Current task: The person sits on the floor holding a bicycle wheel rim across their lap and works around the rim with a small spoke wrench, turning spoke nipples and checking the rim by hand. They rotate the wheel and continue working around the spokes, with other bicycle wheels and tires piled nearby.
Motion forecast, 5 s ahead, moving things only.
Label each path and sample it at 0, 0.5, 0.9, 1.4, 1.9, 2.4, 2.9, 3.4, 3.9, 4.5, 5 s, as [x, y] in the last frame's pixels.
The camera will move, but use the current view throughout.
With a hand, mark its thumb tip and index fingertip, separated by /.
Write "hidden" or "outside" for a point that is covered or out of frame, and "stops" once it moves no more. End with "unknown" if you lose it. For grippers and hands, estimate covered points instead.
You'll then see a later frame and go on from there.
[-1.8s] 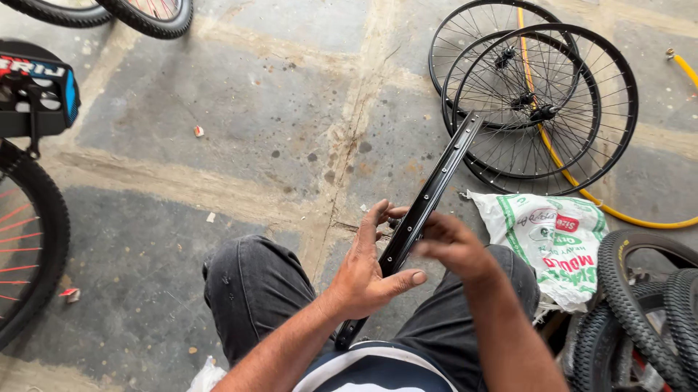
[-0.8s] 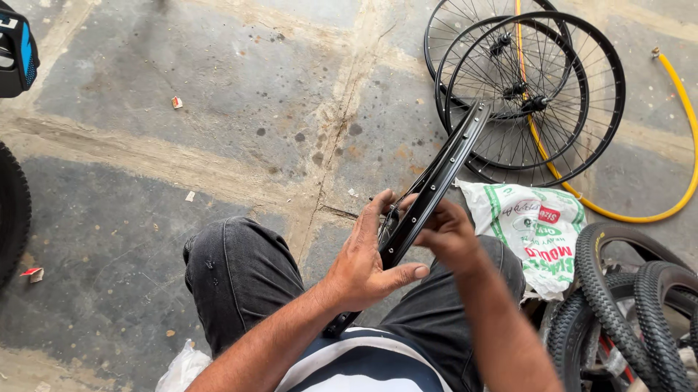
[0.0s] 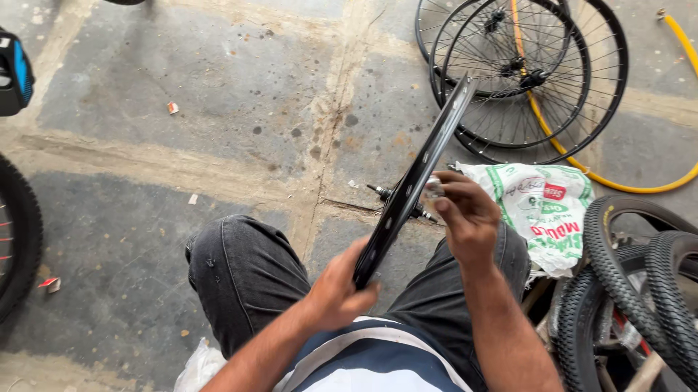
black spoked bicycle wheel: [406, 196] [398, 205] [408, 207] [410, 204] [406, 204] [408, 205] [408, 207] [405, 207] [385, 197] [376, 194] [379, 193]
small metal spoke wrench: [434, 187] [423, 194] [414, 199] [403, 206] [402, 207] [402, 209] [396, 208] [399, 203] [403, 198] hidden hidden
left hand: [378, 287]/[379, 232] [396, 257]/[377, 179] [391, 209]/[413, 211] [396, 211]/[419, 205] [398, 207]/[420, 208] [394, 216]/[419, 205] [398, 210]/[415, 198] [394, 201]/[418, 211] [372, 292]/[367, 229] [365, 247]/[353, 175] [378, 245]/[353, 176]
right hand: [438, 203]/[441, 190] [415, 213]/[401, 194] [403, 238]/[407, 201] [405, 226]/[408, 192] [402, 232]/[407, 192] [396, 217]/[406, 196] [394, 208]/[416, 213] [405, 234]/[405, 196] [396, 222]/[412, 197] [383, 194]/[370, 182] [388, 205]/[377, 189]

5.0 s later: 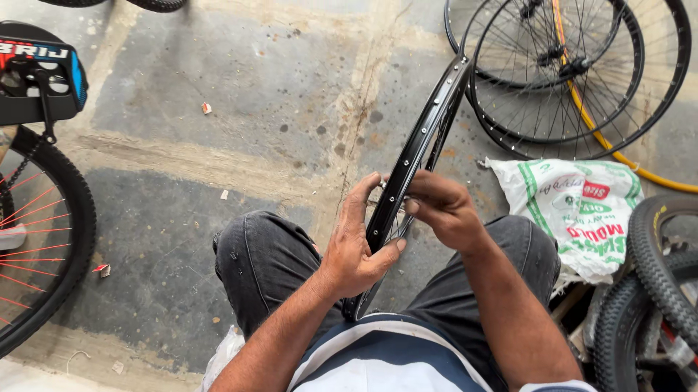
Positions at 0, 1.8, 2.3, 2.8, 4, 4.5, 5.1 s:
black spoked bicycle wheel: [399, 192] [401, 202] [404, 199] [405, 204] [430, 194] [430, 197] [430, 200]
right hand: [409, 204]/[399, 187] [363, 231]/[375, 206] [364, 231]/[374, 203] [373, 229]/[388, 208] [408, 211]/[401, 184] [441, 219]/[424, 201] [410, 190]/[438, 204]

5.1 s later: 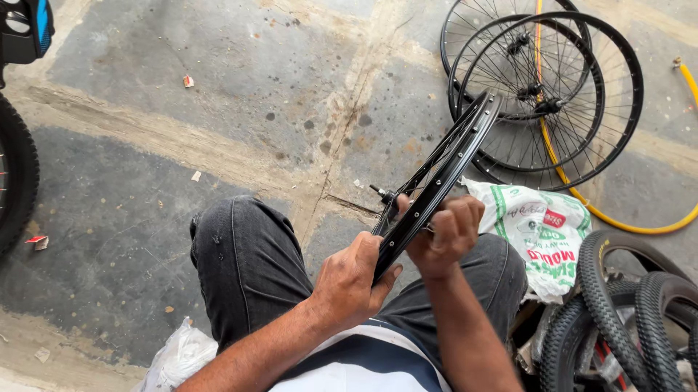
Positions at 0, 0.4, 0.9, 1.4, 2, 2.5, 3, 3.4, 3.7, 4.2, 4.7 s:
black spoked bicycle wheel: [417, 209] [417, 213] [418, 211] [419, 215] [405, 208] [394, 206] [401, 215] [404, 213] [411, 216] [413, 215] [417, 215]
small metal spoke wrench: [429, 228] [415, 208] hidden hidden hidden [417, 212] [412, 210] [409, 209] [406, 208] hidden hidden
left hand: [398, 271]/[382, 247] [401, 276]/[386, 253] [382, 298]/[380, 247] [397, 264]/[419, 197] [384, 253]/[391, 180] [381, 198]/[396, 171] [399, 192]/[420, 201] [397, 201]/[420, 203] [401, 210]/[419, 207] [401, 209]/[425, 208] [411, 206]/[435, 217]
right hand: [399, 197]/[425, 214] [423, 234]/[425, 216] [415, 239]/[418, 203] [432, 225]/[438, 211] [424, 201]/[410, 185] [403, 209]/[415, 183] [404, 209]/[419, 194] [406, 227]/[413, 200] [403, 208]/[422, 209] [406, 214]/[418, 196] [417, 235]/[417, 199]

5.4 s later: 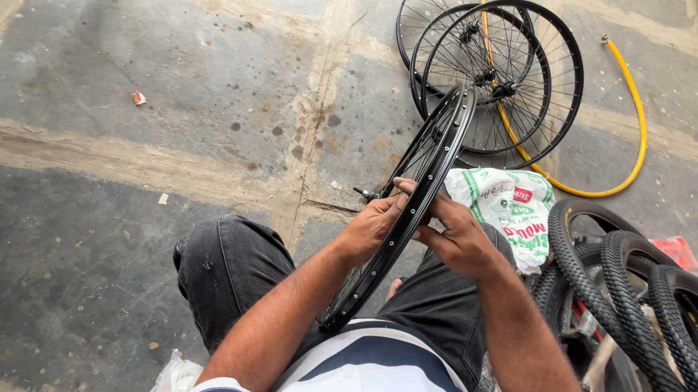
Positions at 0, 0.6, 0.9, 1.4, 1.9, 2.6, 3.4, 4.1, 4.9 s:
black spoked bicycle wheel: [401, 210] [401, 207] [402, 208] [402, 206] [400, 206] [394, 197] [375, 200] [378, 201] [380, 193]
left hand: [405, 197]/[427, 210] [390, 213]/[413, 208] [397, 200]/[421, 201] [392, 206]/[415, 202] [370, 193]/[419, 206] [379, 279]/[377, 224] [372, 249]/[346, 182] [378, 250]/[349, 186] [379, 242]/[342, 179]
right hand: [414, 233]/[408, 189] [405, 218]/[411, 194] [407, 226]/[400, 192] [402, 217]/[413, 206] [398, 222]/[406, 197] [407, 194]/[416, 184] [374, 198]/[358, 195] [395, 212]/[388, 197] [376, 220]/[362, 191]

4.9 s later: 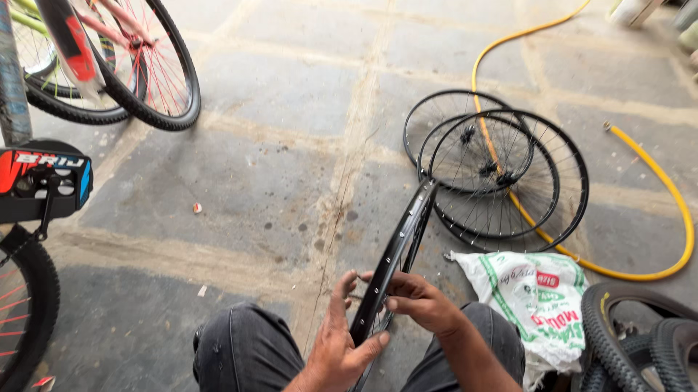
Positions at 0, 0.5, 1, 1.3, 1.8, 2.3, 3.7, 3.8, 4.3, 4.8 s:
black spoked bicycle wheel: [384, 285] [387, 287] [381, 288] [387, 289] [390, 300] [394, 299] stops
small metal spoke wrench: hidden hidden [398, 289] hidden hidden hidden hidden hidden [413, 310] [413, 307]
left hand: [384, 336]/[348, 273] [392, 331]/[354, 268] [387, 330]/[351, 269] [392, 333]/[354, 270] [399, 347]/[359, 276] [403, 356]/[355, 278] [401, 354]/[358, 281] [399, 353]/[355, 281] [404, 356]/[363, 283] [404, 357]/[364, 282]
right hand: [383, 312]/[370, 284] [389, 295]/[396, 275] [372, 285]/[384, 270] [396, 300]/[397, 286] [383, 308]/[379, 281] [407, 319]/[389, 289] [371, 302]/[371, 281] [395, 321]/[380, 292] [383, 307]/[403, 294] [391, 319]/[392, 285]

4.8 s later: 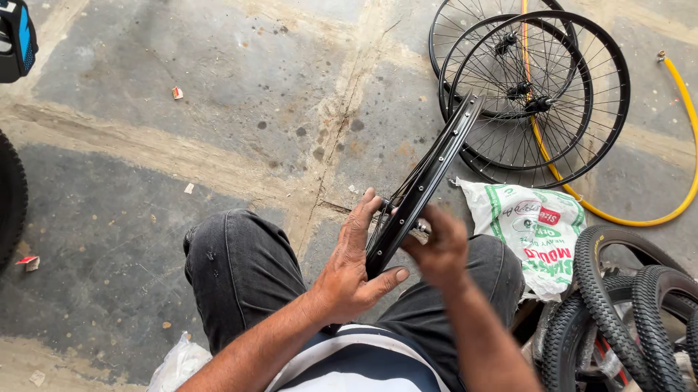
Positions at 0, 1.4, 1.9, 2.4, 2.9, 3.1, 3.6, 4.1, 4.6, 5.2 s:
small metal spoke wrench: [420, 229] hidden [428, 195] [412, 227] [415, 229] hidden hidden hidden hidden hidden
left hand: [406, 276]/[374, 199] [377, 314]/[387, 256] [375, 311]/[381, 259] [385, 260]/[394, 196] [389, 266]/[384, 189] [389, 234]/[399, 198] [403, 210]/[424, 223] [405, 216]/[429, 218] [400, 211]/[424, 225] [382, 224]/[399, 228]
right hand: [394, 238]/[400, 204] [415, 218]/[430, 197] [453, 212]/[449, 199] [420, 232]/[425, 221] [401, 236]/[410, 201] [404, 223]/[410, 208] [410, 240]/[414, 209] [411, 241]/[414, 208] [408, 246]/[405, 210] [382, 230]/[395, 208]

